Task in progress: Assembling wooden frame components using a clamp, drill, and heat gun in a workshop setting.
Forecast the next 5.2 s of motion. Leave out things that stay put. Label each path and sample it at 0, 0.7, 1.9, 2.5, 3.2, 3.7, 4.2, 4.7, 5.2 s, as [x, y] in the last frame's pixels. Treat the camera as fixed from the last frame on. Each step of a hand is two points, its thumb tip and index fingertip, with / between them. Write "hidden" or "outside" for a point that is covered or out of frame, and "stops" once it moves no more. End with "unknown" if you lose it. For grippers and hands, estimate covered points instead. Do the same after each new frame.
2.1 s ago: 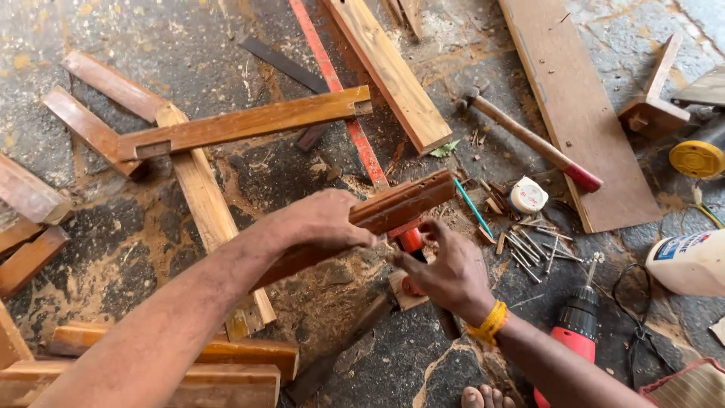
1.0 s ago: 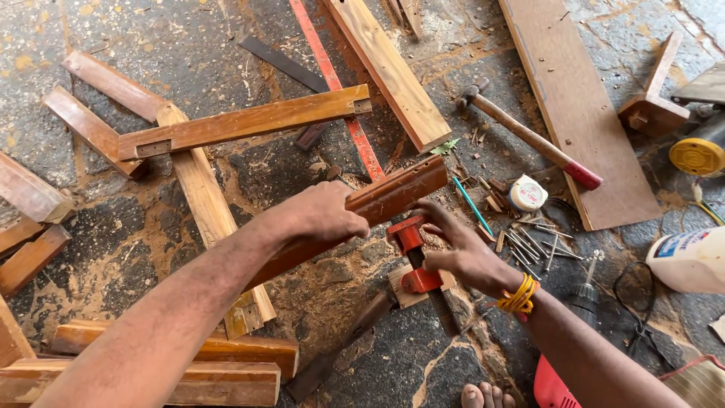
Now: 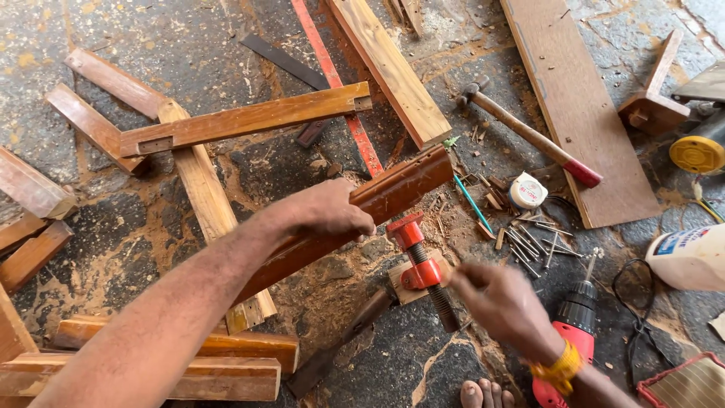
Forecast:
dark varnished wooden rail: [328, 230] [335, 234] [329, 246] [326, 245] [326, 247] [325, 241] stops
left hand: [369, 232]/[364, 223] [366, 236]/[358, 222] [376, 242]/[360, 229] [366, 245]/[351, 232] [366, 242]/[351, 229] [367, 243]/[353, 230] [363, 238]/[351, 228] stops
right hand: [454, 279]/[453, 277] [424, 307]/[446, 304] [407, 256]/[427, 245] [451, 300]/[430, 316] [439, 304]/[445, 305] [437, 298]/[438, 292] [435, 293]/[437, 295] [433, 298]/[439, 294] [415, 305]/[435, 274]

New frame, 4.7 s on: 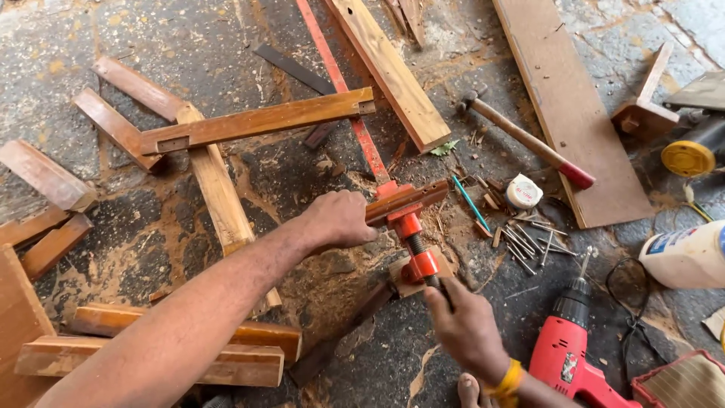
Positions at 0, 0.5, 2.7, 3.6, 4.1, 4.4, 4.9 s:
dark varnished wooden rail: [326, 231] [328, 230] [365, 200] [319, 204] stops
long red bar clamp: [404, 222] [406, 223] [400, 197] stops
red electric drill: [561, 350] [561, 350] hidden [529, 73] [514, 83] [514, 93] [519, 107]
left hand: [366, 235]/[354, 224] [367, 235]/[353, 222] [412, 184]/[392, 177] outside/[538, 34] [509, 16]/[520, 42] [513, 28]/[519, 46] [518, 48]/[524, 60]
right hand: [431, 291]/[437, 288] [414, 297]/[434, 269] unknown

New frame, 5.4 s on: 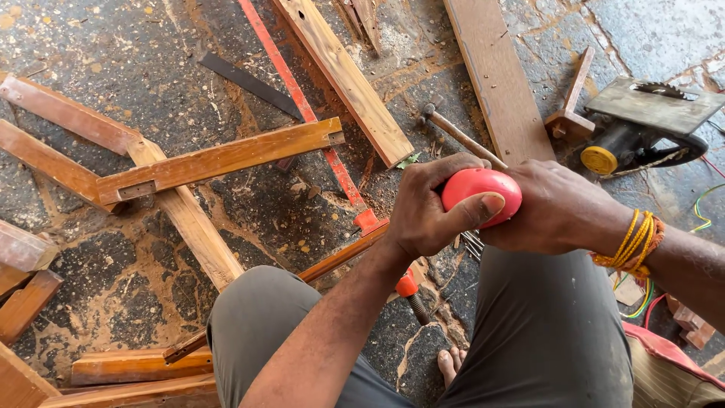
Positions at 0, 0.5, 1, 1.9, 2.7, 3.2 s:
red electric drill: [481, 196] [480, 195] [477, 195] [433, 202] [509, 216] [466, 180]
left hand: [498, 203]/[493, 178] [496, 201]/[490, 178] [494, 200]/[488, 179] [436, 202]/[447, 180] [524, 227]/[518, 203] [474, 176]/[480, 166]
right hand: [477, 237]/[483, 200] [476, 237]/[483, 202] [475, 237]/[486, 204] [450, 236]/[469, 217] [493, 259]/[499, 221] [457, 230]/[461, 190]

